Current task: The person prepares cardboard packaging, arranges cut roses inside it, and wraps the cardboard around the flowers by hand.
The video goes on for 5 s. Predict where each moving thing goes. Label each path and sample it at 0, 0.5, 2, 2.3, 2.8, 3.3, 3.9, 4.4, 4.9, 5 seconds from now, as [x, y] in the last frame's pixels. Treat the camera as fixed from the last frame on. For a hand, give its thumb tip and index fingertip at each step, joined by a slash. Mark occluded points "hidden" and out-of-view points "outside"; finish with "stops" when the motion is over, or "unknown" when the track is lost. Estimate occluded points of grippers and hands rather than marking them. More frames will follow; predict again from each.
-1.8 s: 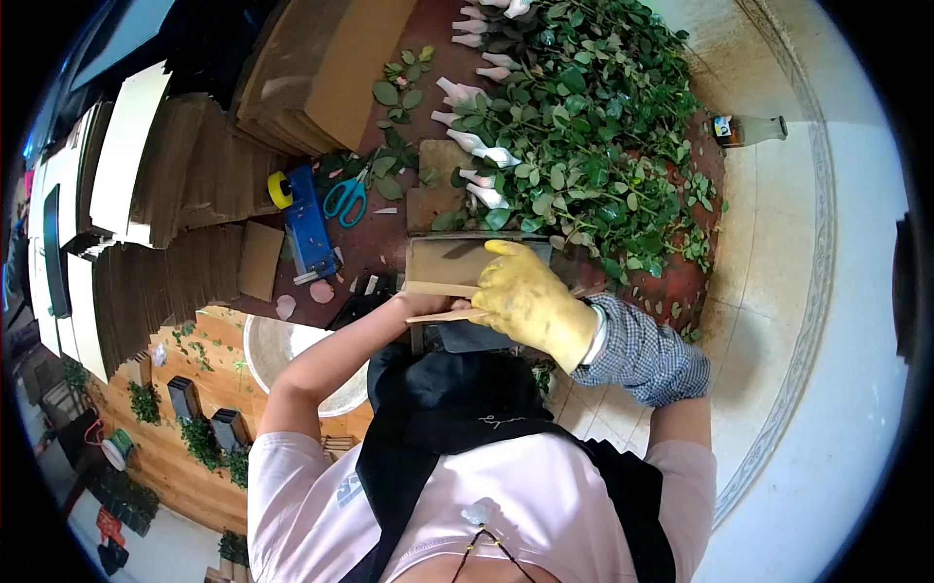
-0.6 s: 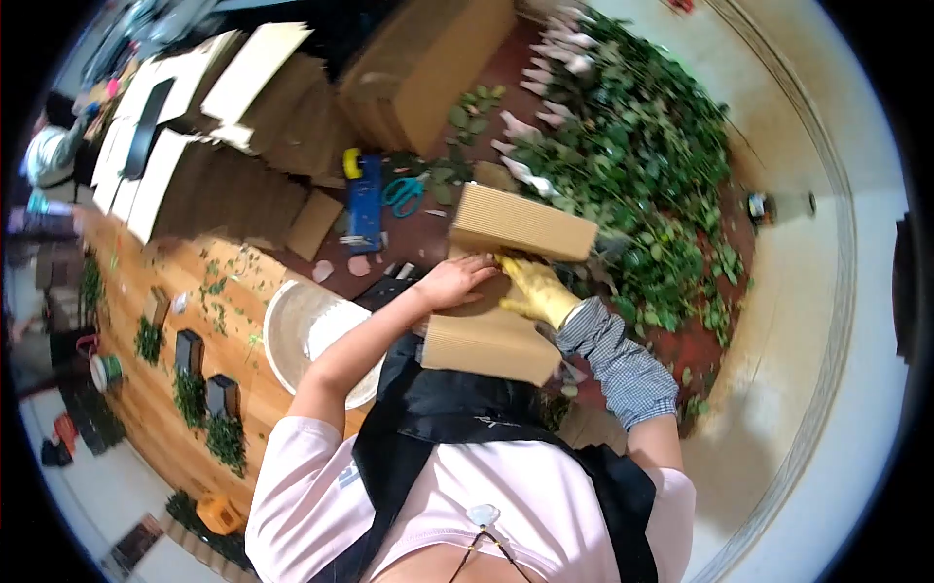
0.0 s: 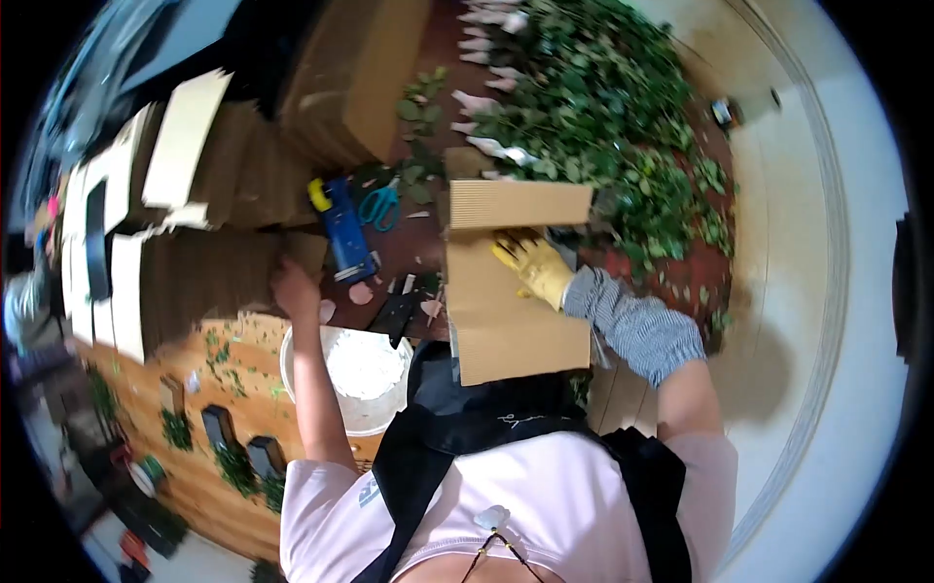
large corrugated cardboard sheet: [517, 280] [501, 286] [498, 278] [493, 278] [493, 278] [494, 272] stops
small cardboard strip: hidden [436, 308] [465, 272] [469, 274] [470, 273] [469, 263] [475, 267] [472, 268] [472, 264] [474, 259]
long-stemmed pink rose: hidden hidden hidden [593, 142] [616, 190] [641, 233] [601, 216] [625, 160] [697, 173] [704, 167]
left hand: [319, 277]/[284, 261] [428, 296]/[435, 293] [487, 296]/[478, 277] [488, 297]/[479, 281] [487, 296]/[481, 280] [489, 281]/[479, 276] [498, 290]/[488, 284] stops
right hand: [517, 298]/[496, 244] [511, 266]/[496, 246] [598, 273]/[578, 239] [576, 130]/[572, 120] [607, 191]/[602, 180] [660, 240]/[652, 223] [591, 225]/[592, 211] [629, 181]/[633, 165] [696, 198]/[700, 181] [694, 198]/[702, 182]

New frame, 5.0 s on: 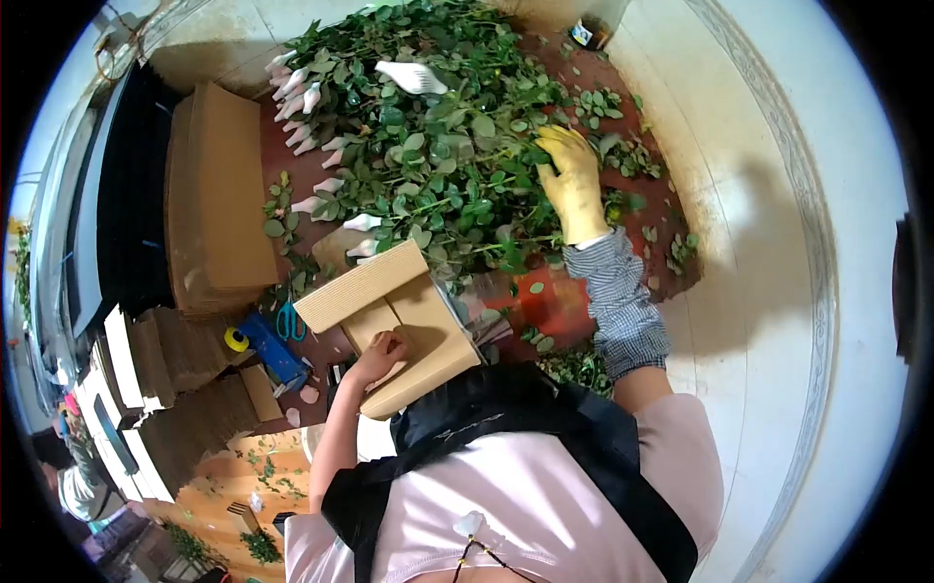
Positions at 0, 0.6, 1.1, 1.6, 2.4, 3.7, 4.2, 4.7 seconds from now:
long-stemmed pink rose: [525, 128] [488, 249] [453, 219] [453, 219] [453, 219] [514, 186] [506, 195] hidden
long-stemmed pink rose: hidden hidden hidden [425, 156] [471, 101] [515, 161] [506, 184] [536, 250]
white mesh bud sleeve: hidden hidden hidden hidden [373, 110] [390, 147] [409, 181] [439, 219]
right hand: [540, 164]/[537, 143] [495, 264]/[499, 246] [461, 205]/[455, 182] [414, 152]/[410, 141] [515, 116]/[502, 98] [550, 173]/[556, 151] [536, 205]/[537, 166] [533, 267]/[528, 245]

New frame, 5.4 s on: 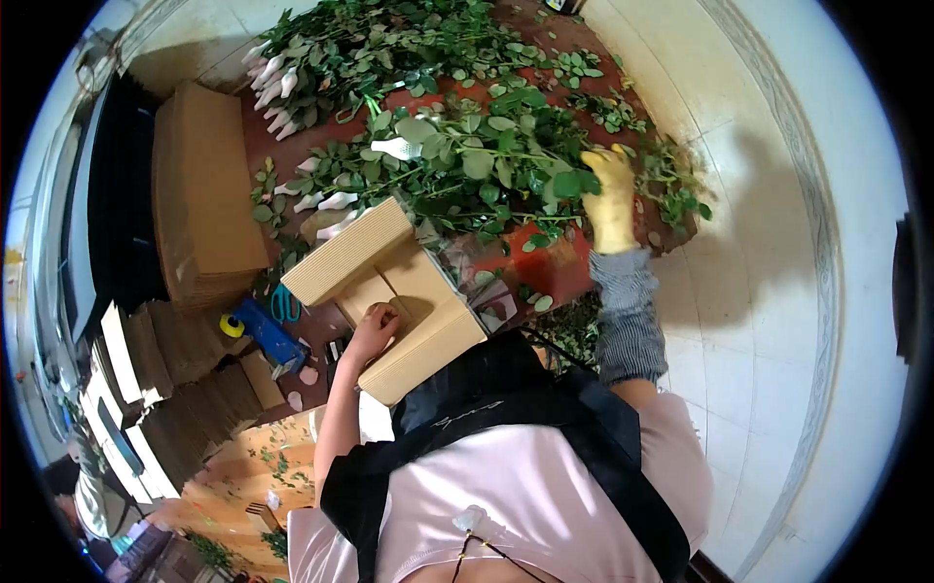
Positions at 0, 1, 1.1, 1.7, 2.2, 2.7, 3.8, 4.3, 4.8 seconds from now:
long-stemmed pink rose: [533, 160] [490, 256] [474, 269] [475, 277] [456, 274] stops
long-stemmed pink rose: hidden hidden hidden hidden hidden [369, 50] [401, 57] [448, 138] [416, 171]
white mesh bud sleeve: [397, 147] [383, 272] [368, 292] hidden hidden hidden hidden hidden hidden
left hand: [396, 319]/[393, 310] [399, 337]/[400, 313] [396, 338]/[398, 312] [387, 333]/[381, 306] [392, 336]/[380, 306] [395, 334]/[379, 307] [386, 329]/[377, 308] stops
right hand: [580, 173]/[581, 156] [544, 254]/[541, 239] [531, 265]/[524, 250] [512, 275]/[502, 264] [479, 186]/[484, 169] [392, 103]/[385, 80] [405, 48]/[393, 44] [464, 133]/[451, 128] [398, 85]/[384, 75]

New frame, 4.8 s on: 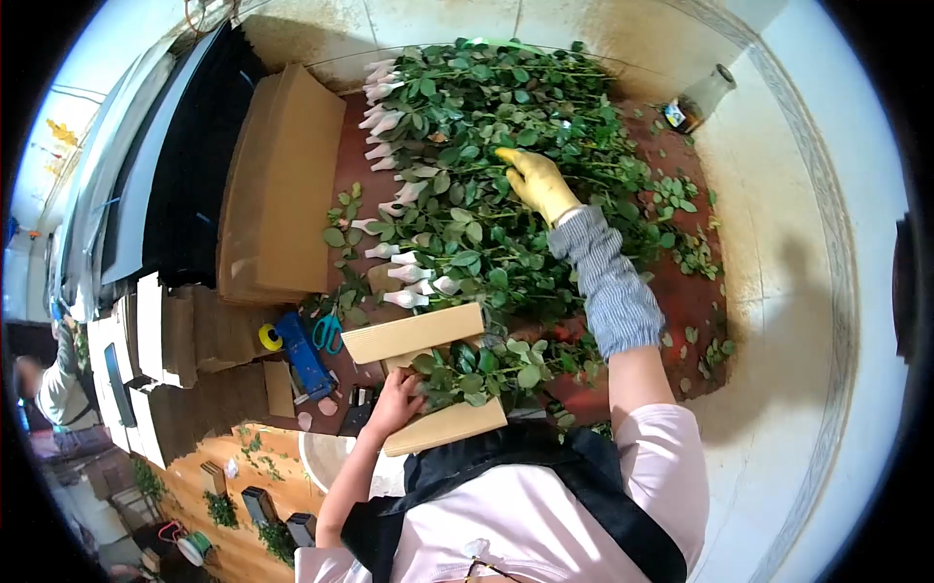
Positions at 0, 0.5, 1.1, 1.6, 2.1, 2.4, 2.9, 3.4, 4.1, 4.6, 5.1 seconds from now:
large corrugated cardboard sheet: [429, 377] [433, 374] [447, 369] [440, 372] [434, 379] [430, 381] [438, 379] [447, 374] [437, 375] [435, 381] [434, 391]
long-stemmed pink rose: [496, 157] [528, 141] [499, 362] [516, 357] [508, 367] stops
long-stemmed pink rose: hidden hidden hidden hidden hidden [530, 166] [532, 122] [510, 350] stops
white mesh bud sleeve: hidden [400, 123] [406, 360] hidden hidden hidden hidden hidden hidden hidden hidden
white mesh bud sleeve: hidden hidden hidden hidden hidden hidden [411, 113] [396, 353] hidden hidden hidden
right hand: [514, 174]/[503, 156] [567, 142]/[553, 137] [545, 362]/[520, 348] [535, 364]/[530, 347] [568, 292]/[570, 282] [531, 181]/[529, 162] [596, 155]/[588, 126] [546, 360]/[538, 354] [563, 311]/[560, 301] [540, 240]/[533, 216] [481, 90]/[478, 81]

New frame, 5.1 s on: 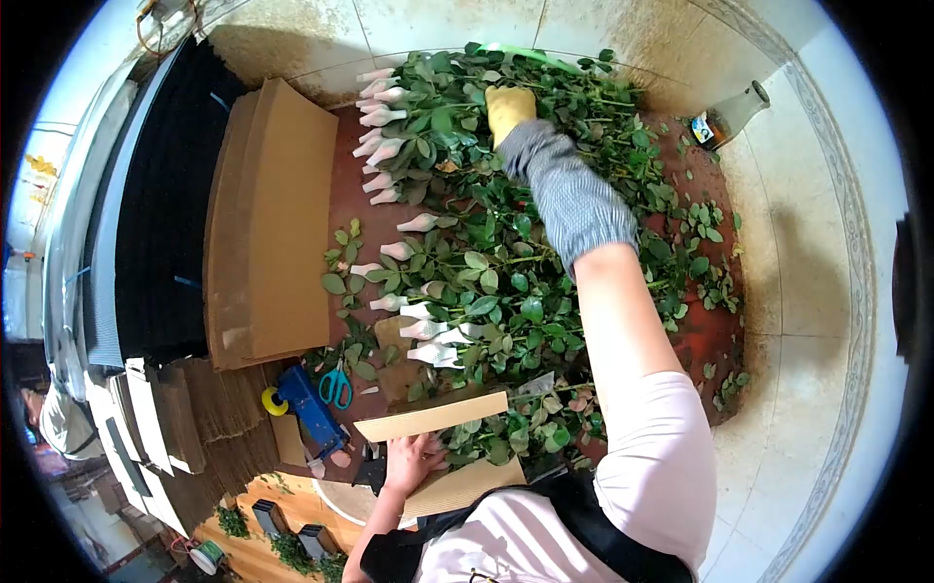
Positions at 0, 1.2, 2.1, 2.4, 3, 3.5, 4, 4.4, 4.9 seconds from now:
long-stemmed pink rose: [505, 449] [505, 449] [505, 449] [505, 449] [514, 429] [509, 436] [506, 441] stops
long-stemmed pink rose: [525, 415] [525, 415] [525, 415] [525, 415] hidden hidden hidden [498, 420] [505, 419]
long-stemmed pink roses: [504, 102] [516, 417] [529, 388] [500, 409] stops
white mesh bud sleeve: hidden hidden hidden [431, 466] [430, 462] [406, 468] [389, 462] [377, 458] [360, 460]
white mesh bud sleeve: hidden hidden hidden [436, 437] [436, 437] [436, 437] [439, 439] [384, 447] [367, 450]
white mesh bud sleeve: hidden hidden hidden [417, 439] [417, 439] [417, 439] [417, 439] [417, 439] [380, 458]
white mesh bud sleeve: hidden [398, 417] [424, 391] [414, 421] stops
left hand: [444, 454]/[429, 427] [440, 447]/[428, 422] [440, 452]/[439, 433] [387, 464]/[392, 456] [420, 463]/[417, 471] [396, 468]/[395, 470] [420, 448]/[410, 451] [389, 450]/[385, 455] [368, 449]/[371, 447]
right hand: [497, 107]/[493, 95] [523, 422]/[519, 413] [530, 392]/[531, 383] [502, 461]/[490, 429] [464, 446]/[466, 440] [464, 447]/[465, 437] [458, 442]/[465, 430] [440, 443]/[437, 426] [444, 435]/[449, 424]

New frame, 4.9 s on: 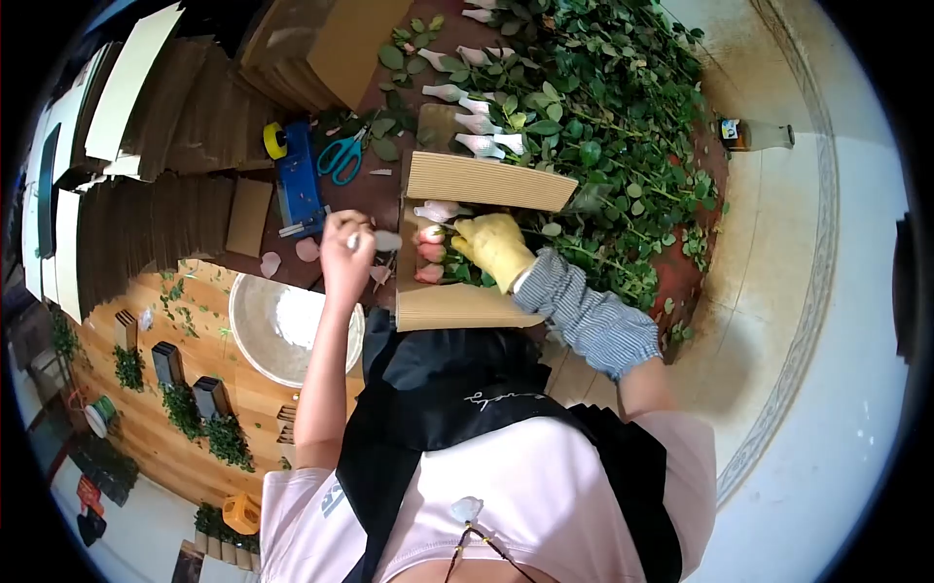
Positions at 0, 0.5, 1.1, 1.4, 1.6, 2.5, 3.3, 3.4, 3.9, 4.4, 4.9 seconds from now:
white mesh bud sleeve: [353, 240] [394, 232] [404, 226] [306, 325] [290, 309] hidden hidden hidden hidden hidden hidden
white mesh bud sleeve: [353, 240] [395, 233] [406, 225] [307, 325] [291, 309] hidden hidden hidden hidden hidden hidden
white mesh bud sleeve: [382, 240] [394, 232] [404, 226] [306, 325] [290, 309] hidden hidden hidden hidden hidden hidden
white mesh bud sleeve: [435, 213] [427, 219] [409, 239] [310, 324] [290, 309] hidden hidden hidden hidden hidden hidden
white mesh bud sleeve: [444, 207] [444, 207] [433, 213] [316, 323] [287, 309] hidden hidden hidden hidden hidden hidden
left hand: [367, 229]/[368, 231] [399, 226]/[398, 230] [420, 221]/[418, 225] [307, 325]/[295, 328] [312, 304]/[302, 297] [428, 270]/[403, 239] [430, 275]/[431, 252] [429, 276]/[432, 253] [431, 224]/[419, 203] [435, 231]/[420, 212] [381, 227]/[384, 228]
right hand: [455, 241]/[463, 232] [473, 216]/[474, 204] [474, 211]/[486, 205] [475, 215]/[472, 197] [474, 225]/[471, 203] [449, 247]/[451, 231] [458, 241]/[458, 229] [462, 234]/[462, 222] [461, 234]/[458, 223] [450, 223]/[449, 206] [448, 225]/[440, 200]

